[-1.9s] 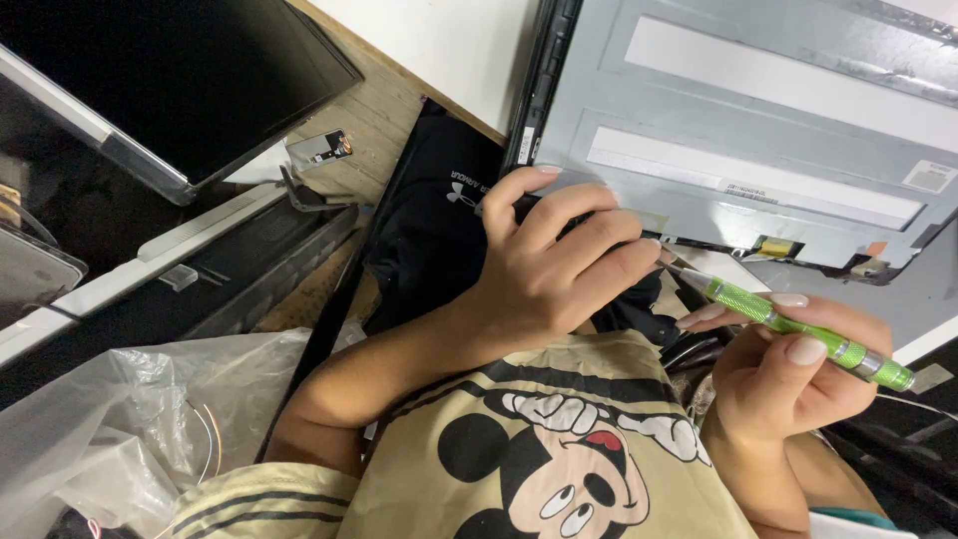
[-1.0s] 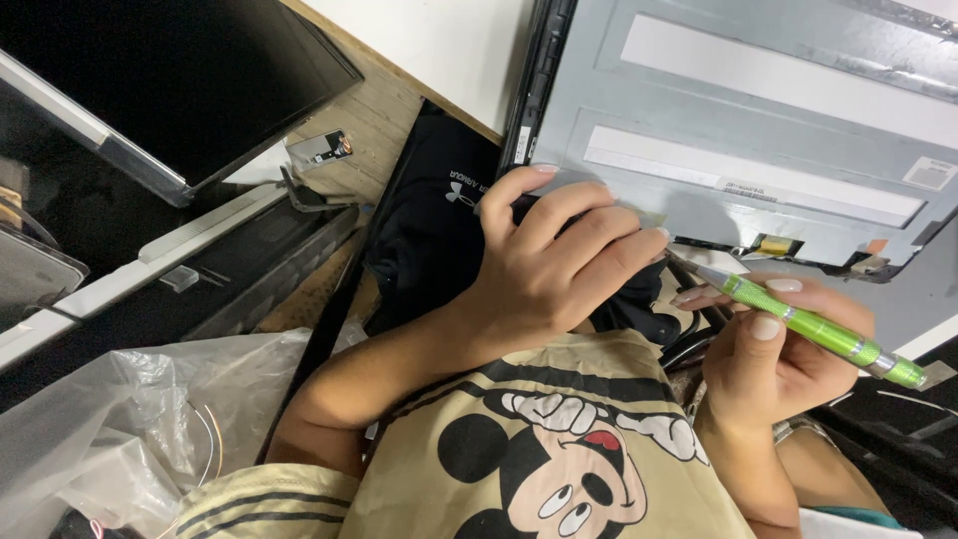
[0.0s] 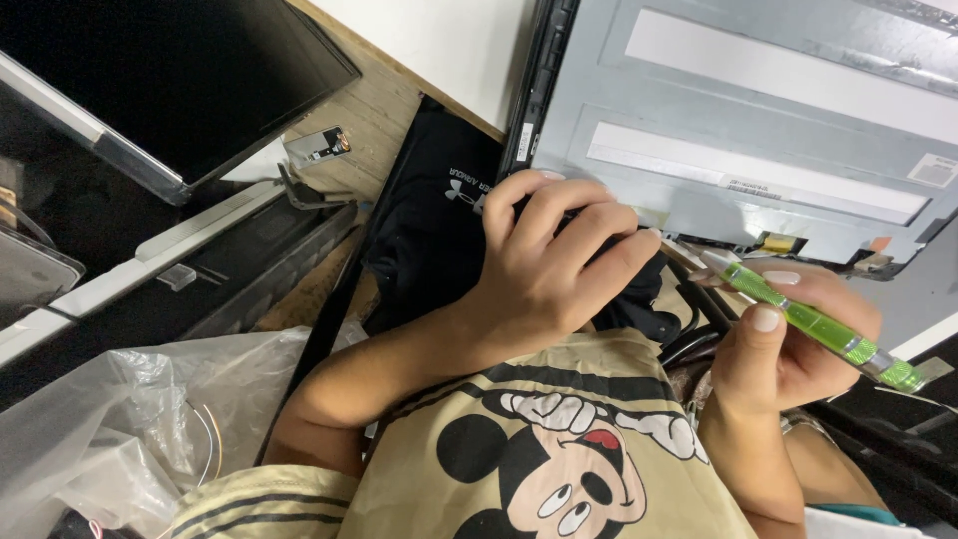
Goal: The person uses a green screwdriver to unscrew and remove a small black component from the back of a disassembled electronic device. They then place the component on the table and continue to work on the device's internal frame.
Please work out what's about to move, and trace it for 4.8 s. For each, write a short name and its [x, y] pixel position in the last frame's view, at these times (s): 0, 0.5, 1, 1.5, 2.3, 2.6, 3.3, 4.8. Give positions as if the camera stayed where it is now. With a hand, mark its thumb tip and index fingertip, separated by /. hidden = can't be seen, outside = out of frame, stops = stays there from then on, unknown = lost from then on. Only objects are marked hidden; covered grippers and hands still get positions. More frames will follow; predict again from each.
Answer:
green precision screwdriver: [798, 314] [784, 325] [780, 327] [737, 342] [787, 319] [765, 329] [786, 315] [775, 330]
left hand: [636, 212]/[647, 240] [630, 213]/[644, 242] [633, 215]/[642, 240] [636, 212]/[646, 238] [634, 215]/[638, 241] [630, 213]/[636, 243] [637, 215]/[637, 246] [668, 233]/[662, 245]
right hand: [768, 309]/[788, 287] [744, 311]/[754, 286] [741, 309]/[755, 287] [705, 324]/[728, 306] [733, 276]/[733, 284] [722, 294]/[731, 288] [704, 272]/[716, 265] [708, 293]/[782, 255]

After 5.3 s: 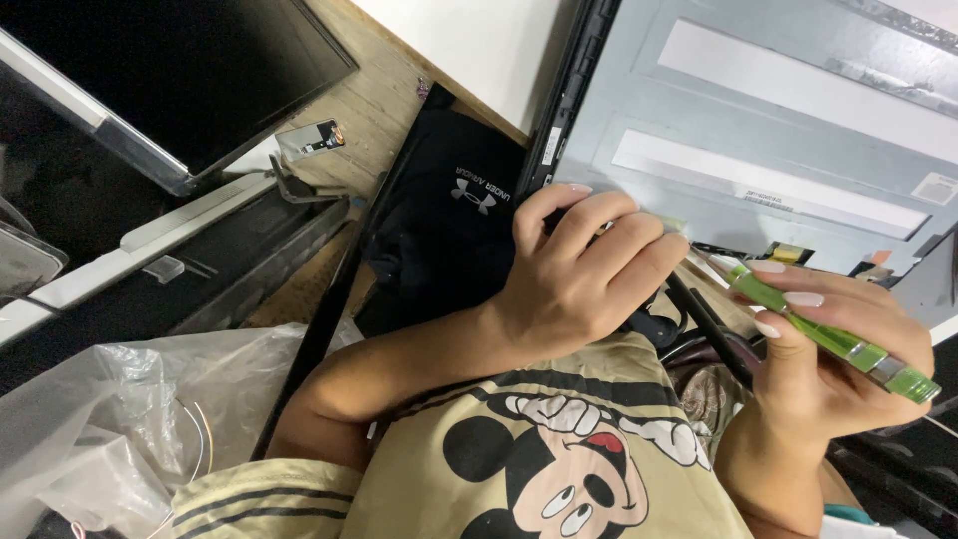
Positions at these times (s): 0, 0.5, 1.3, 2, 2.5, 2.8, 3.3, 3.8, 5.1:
green precision screwdriver: [811, 323] [814, 315] [819, 325] [805, 329] [824, 312] [825, 309] [808, 330] [770, 347] [813, 336]
left hand: [674, 225]/[671, 247] [666, 223]/[667, 252] [664, 222]/[667, 253] [662, 226]/[668, 254] [665, 218]/[670, 250] [665, 218]/[670, 250] [670, 225]/[669, 248] [666, 221]/[669, 248] [691, 230]/[689, 262]
right hand: [768, 295]/[809, 306] [771, 283]/[827, 291] [761, 305]/[763, 310] [748, 316]/[764, 305] [772, 289]/[807, 294] [763, 291]/[816, 291] [747, 307]/[815, 300] [720, 329]/[771, 317] [767, 320]/[789, 314]

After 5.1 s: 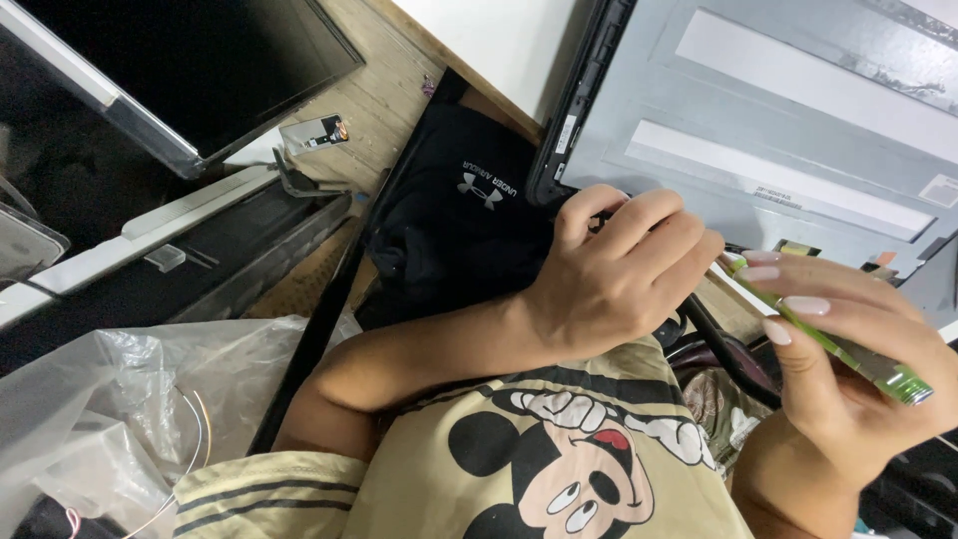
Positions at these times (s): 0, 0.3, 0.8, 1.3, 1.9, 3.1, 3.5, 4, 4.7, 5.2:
green precision screwdriver: [820, 331] [827, 318] [820, 317] [824, 355] [832, 356] [753, 347] [737, 344] [753, 346] [763, 311] [759, 307]
left hand: [702, 222]/[698, 255] [682, 213]/[674, 242] [692, 220]/[685, 248] [695, 233]/[690, 252] [681, 223]/[683, 254] [682, 341]/[697, 323] [663, 337]/[679, 329] [673, 315]/[672, 316] [660, 227]/[657, 248] [679, 226]/[674, 237]
right hand: [775, 315]/[797, 309] [783, 293]/[818, 304] [788, 309]/[827, 315] [803, 344]/[771, 360] [817, 369]/[812, 374] [684, 341]/[688, 315] [663, 336]/[667, 323] [671, 335]/[681, 327] [711, 249]/[748, 232] [712, 241]/[735, 237]

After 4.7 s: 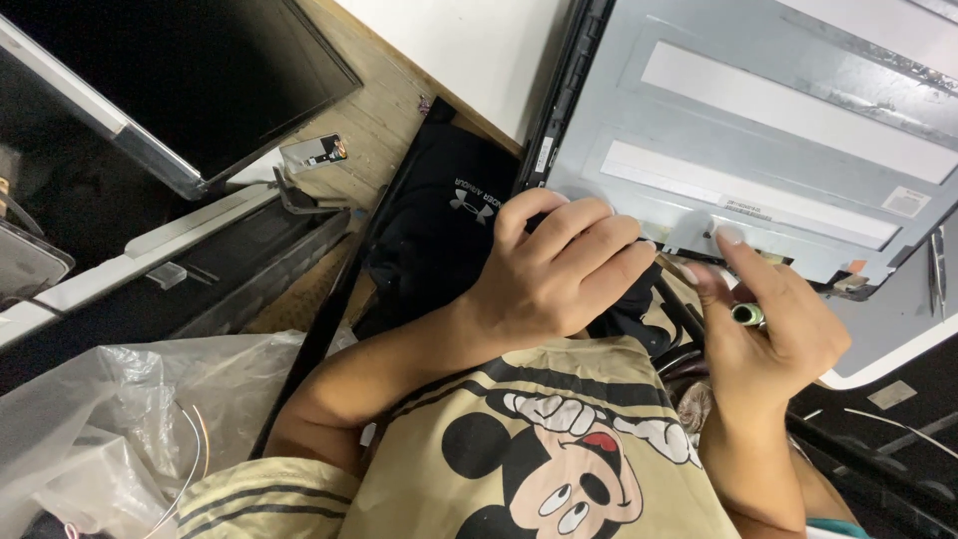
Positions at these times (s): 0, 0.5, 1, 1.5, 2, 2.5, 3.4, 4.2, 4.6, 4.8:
green precision screwdriver: [744, 314] [740, 310] [731, 312] [722, 312] [719, 311] [723, 310] [721, 310] [700, 306] [687, 303] [679, 306]
left hand: [638, 233]/[636, 253] [655, 233]/[653, 243] [658, 227]/[661, 238] [659, 235]/[648, 247] [654, 219]/[657, 249] [631, 223]/[644, 242] [642, 218]/[646, 222] [603, 228]/[601, 210] [586, 228]/[581, 237] [581, 228]/[581, 241]
right hand: [693, 256]/[727, 239] [694, 248]/[715, 243] [695, 247]/[713, 248] [691, 249]/[708, 250] [688, 249]/[709, 249] [690, 247]/[710, 251] [691, 246]/[710, 248] [655, 247]/[690, 236] [652, 236]/[669, 244] [646, 235]/[660, 248]

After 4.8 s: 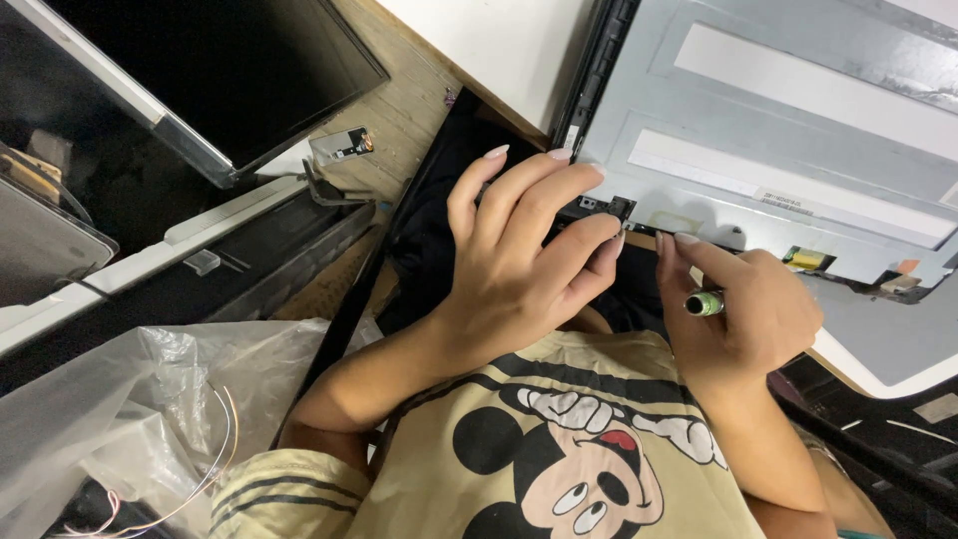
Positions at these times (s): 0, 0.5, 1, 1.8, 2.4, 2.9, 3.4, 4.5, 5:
green precision screwdriver: [705, 304] [643, 320] [613, 302] [624, 310] [628, 314] [625, 312] [637, 319] [670, 337] [855, 373]
left hand: [603, 220]/[603, 233] [607, 215]/[610, 227] [617, 214]/[609, 232] [651, 230]/[621, 232] [648, 231]/[625, 224] [649, 234]/[625, 225] [653, 234]/[623, 226] [660, 263]/[653, 222] [684, 308]/[715, 276]
right hand: [672, 229]/[687, 243] [647, 260]/[646, 239] [572, 301]/[638, 233] [601, 299]/[655, 241] [609, 295]/[655, 246] [613, 298]/[655, 242] [622, 285]/[668, 249] [659, 293]/[664, 266] outside/[883, 337]

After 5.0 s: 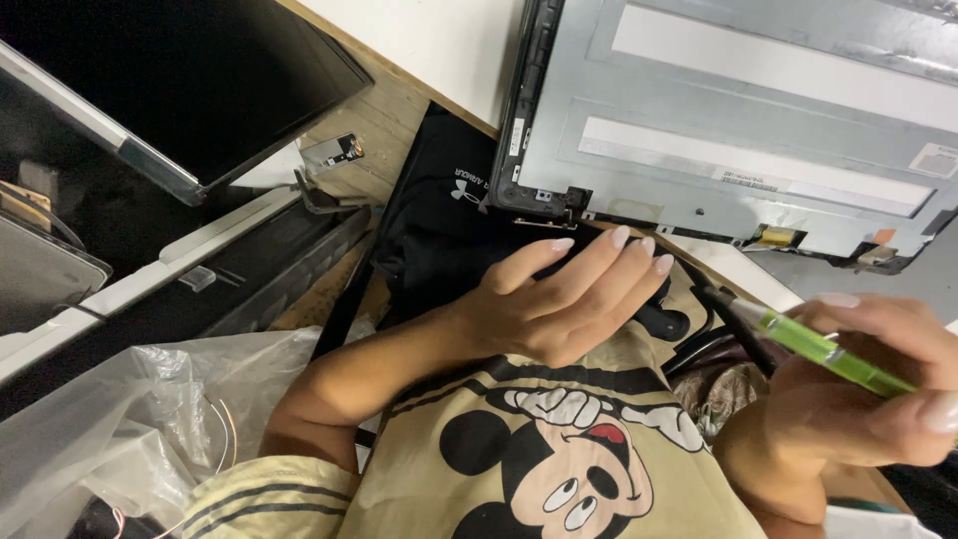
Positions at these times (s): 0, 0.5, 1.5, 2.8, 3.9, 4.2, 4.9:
green precision screwdriver: [820, 350] [859, 287] [885, 390] [915, 385] [782, 302] [786, 305] [760, 335]
tiny black screw: [699, 211] [699, 211] [717, 302] hidden hidden hidden hidden
left hand: [638, 295]/[669, 260] [681, 220]/[682, 230] [768, 329]/[752, 320] [738, 316]/[737, 271] [638, 213]/[659, 225] [655, 216]/[663, 217] [647, 216]/[660, 218]
right hand: [947, 413]/[850, 311] [854, 281]/[856, 276] [837, 391]/[852, 355] [891, 391]/[879, 344] [747, 282]/[756, 262] [746, 290]/[760, 268] [714, 306]/[735, 282]

